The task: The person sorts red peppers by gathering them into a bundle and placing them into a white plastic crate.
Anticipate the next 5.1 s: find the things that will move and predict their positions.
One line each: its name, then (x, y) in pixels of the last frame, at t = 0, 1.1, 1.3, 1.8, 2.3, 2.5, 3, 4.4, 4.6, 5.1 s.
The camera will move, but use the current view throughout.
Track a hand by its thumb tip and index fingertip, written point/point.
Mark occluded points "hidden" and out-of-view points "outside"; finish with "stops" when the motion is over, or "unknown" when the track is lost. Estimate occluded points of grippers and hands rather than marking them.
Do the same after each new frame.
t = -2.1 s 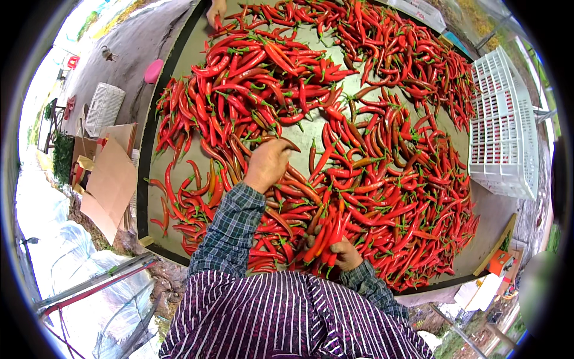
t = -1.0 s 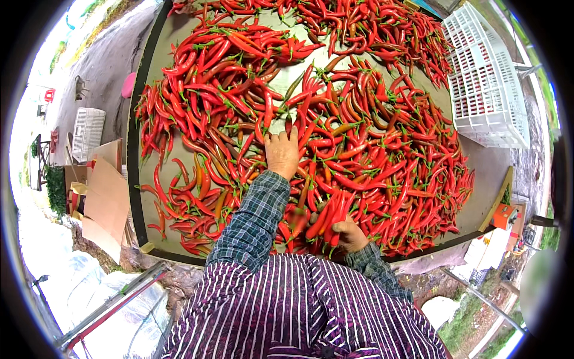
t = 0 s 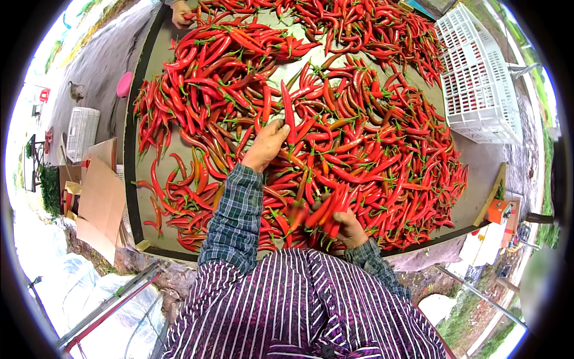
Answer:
large bundle of red peppers: (330, 211) (316, 189) (315, 191) (311, 193) (311, 197) (310, 195) (311, 196) (319, 189) (318, 190) (313, 188)
slender red pepper: (289, 111) (307, 176) (309, 175) hidden hidden hidden hidden hidden hidden hidden
thick red pepper: (266, 104) (266, 104) (266, 104) (266, 104) (266, 104) (266, 104) (267, 96) (312, 177) (310, 177) hidden
left hand: (288, 127)/(286, 123) (297, 192)/(300, 173) (301, 199)/(301, 175) (294, 172)/(293, 163) (293, 161)/(298, 165) (276, 141)/(278, 145) (274, 114)/(262, 110) (301, 197)/(304, 179) (299, 199)/(299, 180) (299, 203)/(299, 184)
right hand: (337, 214)/(324, 197) (314, 193)/(307, 180) (314, 194)/(304, 181) (307, 204)/(300, 186) (306, 208)/(298, 188) (308, 205)/(299, 189) (312, 205)/(300, 191) (328, 193)/(315, 179) (328, 195)/(315, 180) (323, 202)/(311, 185)

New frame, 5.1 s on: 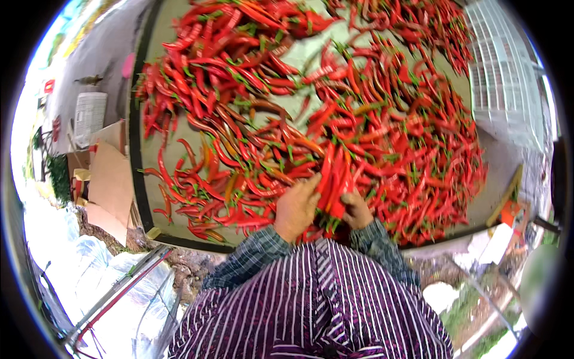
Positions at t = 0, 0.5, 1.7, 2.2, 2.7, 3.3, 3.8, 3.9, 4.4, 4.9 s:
large bundle of red peppers: (335, 180) (341, 183) (346, 189) (338, 191) stops
small bunch of red peppers: hidden hidden hidden hidden hidden hidden (188, 96) (190, 102) (188, 131) (189, 91)
left hand: (319, 196)/(319, 175) (237, 113)/(225, 110) (209, 46)/(201, 47) (150, 87)/(156, 84) (192, 92)/(192, 93) (201, 72)/(208, 76) (202, 100)/(202, 97) (203, 109)/(202, 100) (198, 139)/(195, 124) (210, 95)/(207, 95)
right hand: (344, 196)/(332, 174) (362, 191)/(334, 177) (365, 198)/(343, 182) (361, 197)/(333, 184) (359, 198)/(332, 183) (358, 198)/(332, 182) (358, 201)/(332, 185) (357, 200)/(331, 186) (355, 199)/(329, 184) (355, 197)/(328, 182)

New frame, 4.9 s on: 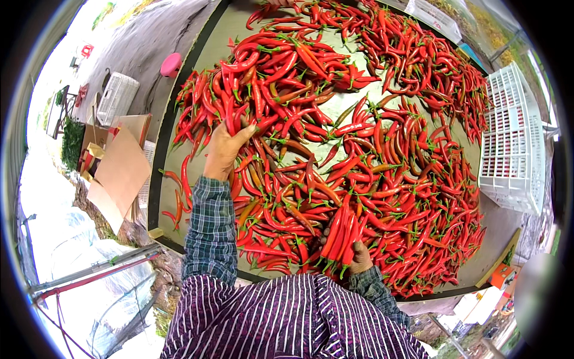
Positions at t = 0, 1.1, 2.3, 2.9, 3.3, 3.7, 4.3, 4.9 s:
large bundle of red peppers: (343, 234) (342, 231) (355, 236) (354, 234) (358, 247) (361, 246) (360, 242) (360, 237)
small bunch of red peppers: (234, 117) (313, 53) (300, 163) (286, 167) (294, 186) (305, 183) (322, 178) (258, 158)
left hand: (253, 126)/(250, 125) (308, 61)/(307, 50) (304, 168)/(307, 168) (295, 176)/(299, 181) (305, 201)/(304, 197) (317, 208)/(318, 205) (330, 193)/(332, 187) (272, 166)/(274, 158)
right hand: (358, 244)/(335, 227) (357, 242)/(335, 229) (371, 244)/(349, 230) (361, 245)/(351, 230) (373, 255)/(351, 240) (376, 254)/(354, 237) (378, 251)/(354, 238) (379, 245)/(357, 231)

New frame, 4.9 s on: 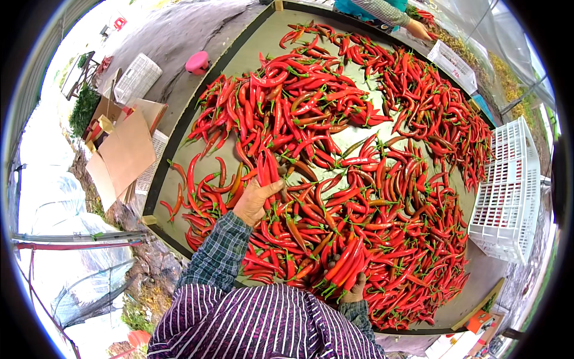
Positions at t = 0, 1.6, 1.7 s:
small bunch of red peppers: (267, 171) (240, 134) (238, 134)
left hand: (279, 181)/(282, 175) (248, 145)/(248, 133) (247, 147)/(247, 135)

